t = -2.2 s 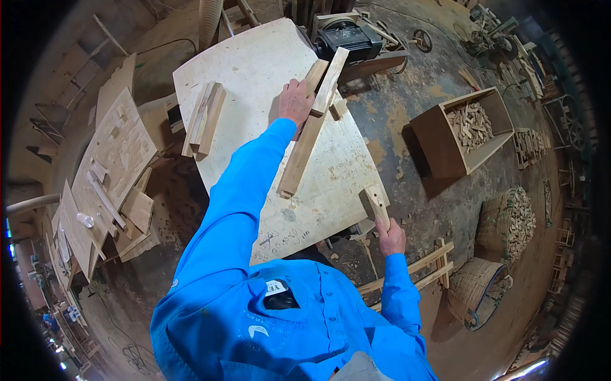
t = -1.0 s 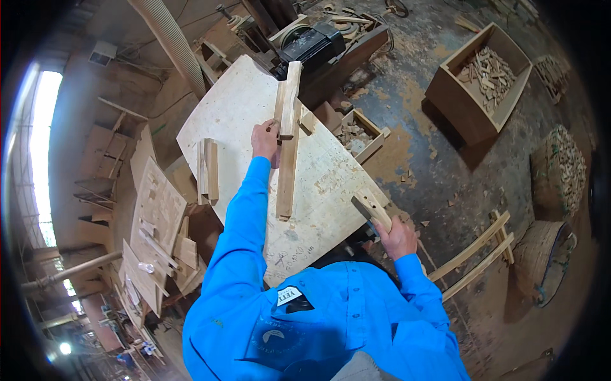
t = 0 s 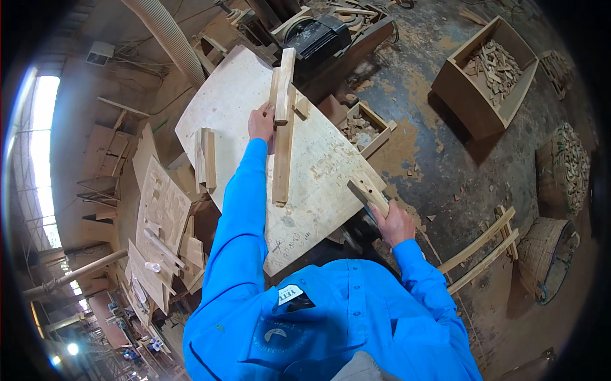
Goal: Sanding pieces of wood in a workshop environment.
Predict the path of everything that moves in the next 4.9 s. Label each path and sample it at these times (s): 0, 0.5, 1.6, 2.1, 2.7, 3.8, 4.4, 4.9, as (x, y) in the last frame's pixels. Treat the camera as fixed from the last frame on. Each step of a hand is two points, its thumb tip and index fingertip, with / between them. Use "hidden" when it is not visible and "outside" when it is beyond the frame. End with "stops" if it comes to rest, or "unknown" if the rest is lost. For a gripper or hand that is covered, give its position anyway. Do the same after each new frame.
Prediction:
left hand: (273, 107)/(268, 102) (273, 100)/(269, 95) (280, 104)/(276, 100) (270, 106)/(265, 98) (269, 116)/(262, 117) (272, 96)/(268, 97) (275, 91)/(272, 90) (275, 90)/(272, 90)

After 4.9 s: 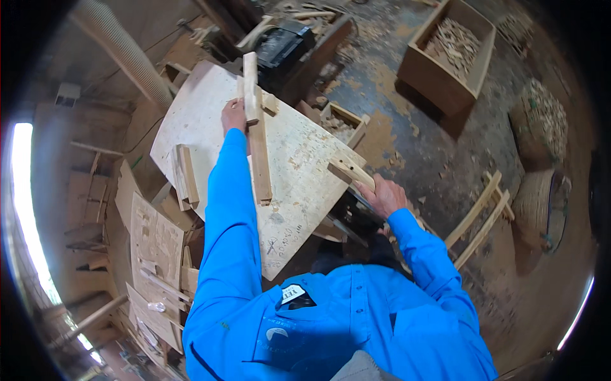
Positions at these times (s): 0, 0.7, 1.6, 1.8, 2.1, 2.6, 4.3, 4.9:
short wooden strip: (241, 91) (231, 99) (244, 97) (244, 94) (242, 90) (242, 88) (245, 96) (246, 87)
left hand: (240, 97)/(237, 98) (231, 112)/(226, 105) (245, 104)/(244, 103) (244, 103)/(244, 103) (242, 100)/(241, 100) (242, 94)/(241, 93) (243, 105)/(242, 106) (246, 92)/(246, 94)

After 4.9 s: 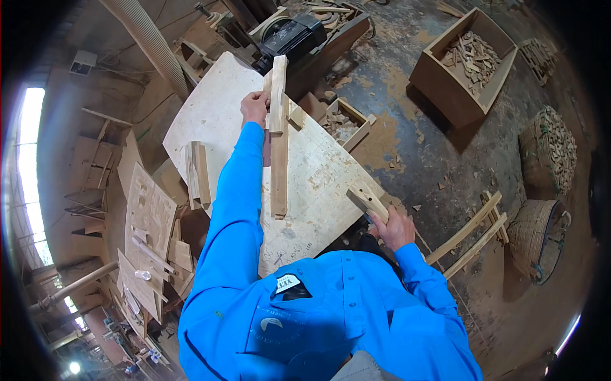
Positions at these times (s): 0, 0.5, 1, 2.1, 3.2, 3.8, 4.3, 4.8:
short wooden strip: (267, 86) (265, 83) (261, 82) (261, 105) (272, 80) (271, 84) (268, 79) (266, 74)
left hand: (266, 92)/(266, 93) (263, 89)/(262, 90) (259, 85)/(258, 86) (262, 111)/(255, 102) (271, 84)/(270, 87) (269, 85)/(269, 87) (266, 83)/(266, 85) (264, 80)/(264, 82)

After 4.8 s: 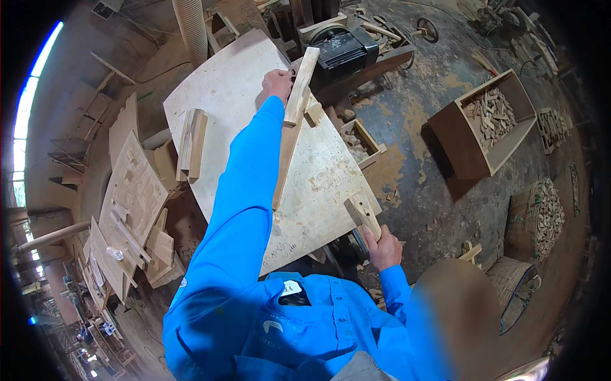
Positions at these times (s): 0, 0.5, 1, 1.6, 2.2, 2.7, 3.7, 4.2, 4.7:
short wooden strip: (294, 68) (296, 66) (296, 71) (306, 103) (328, 115) (324, 97) stops
left hand: (290, 73)/(289, 75) (291, 71)/(290, 74) (292, 74)/(289, 78) (293, 108)/(293, 112) (293, 118)/(292, 119) (308, 134)/(301, 116) (316, 109)/(313, 105) (314, 132)/(303, 109) (324, 130)/(314, 106)
right hand: (366, 229)/(378, 235) (367, 228)/(380, 234) (368, 232)/(380, 231) (357, 181)/(369, 152) (324, 123)/(323, 127) (330, 90)/(336, 80) (328, 90)/(328, 88) (322, 92)/(322, 90) (320, 96)/(323, 92)

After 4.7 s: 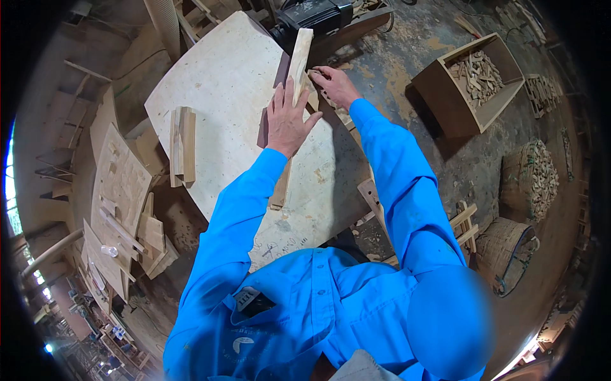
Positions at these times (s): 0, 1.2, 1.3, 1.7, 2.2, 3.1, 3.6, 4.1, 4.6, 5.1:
plywood sliding table with wooden fence and handle: (264, 143) (263, 142) (263, 142) (267, 146) (267, 148) (259, 151) (259, 152) (259, 152) (263, 156) (255, 158)
left hand: (321, 114)/(308, 89) (311, 106)/(297, 83) (311, 105)/(297, 81) (311, 103)/(296, 79) (309, 97)/(294, 74) (305, 85)/(304, 72) (291, 89)/(301, 77) (300, 104)/(297, 81) (301, 98)/(289, 68) (213, 156)/(191, 144)
right hand: (312, 75)/(314, 69) (385, 235)/(395, 234) (385, 233)/(394, 232) (382, 228)/(392, 228) (382, 224)/(390, 224) (383, 236)/(393, 235) stops

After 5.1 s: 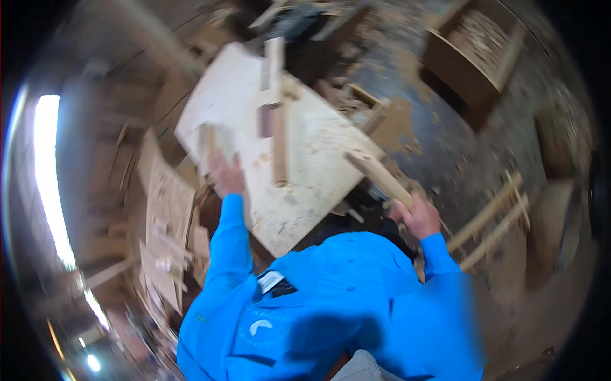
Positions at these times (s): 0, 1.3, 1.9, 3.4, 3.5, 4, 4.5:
plywood sliding table with wooden fence and handle: (267, 148) (276, 146) (277, 142) (259, 128) (259, 126) (265, 136) (273, 145)
short wooden strip: (212, 148) (248, 104) (273, 82) (257, 73) (258, 71) (264, 79) (267, 83)
left hand: (236, 153)/(218, 147) (252, 121)/(243, 117) (273, 94)/(268, 90) (258, 81)/(255, 77) (258, 80)/(254, 77) (264, 85)/(261, 83) (265, 96)/(259, 91)
right hand: (397, 202)/(411, 201) (408, 200)/(419, 200) (406, 199)/(418, 199) (374, 170)/(390, 169) (372, 166)/(388, 167) (381, 175)/(396, 175) (390, 188)/(404, 189)

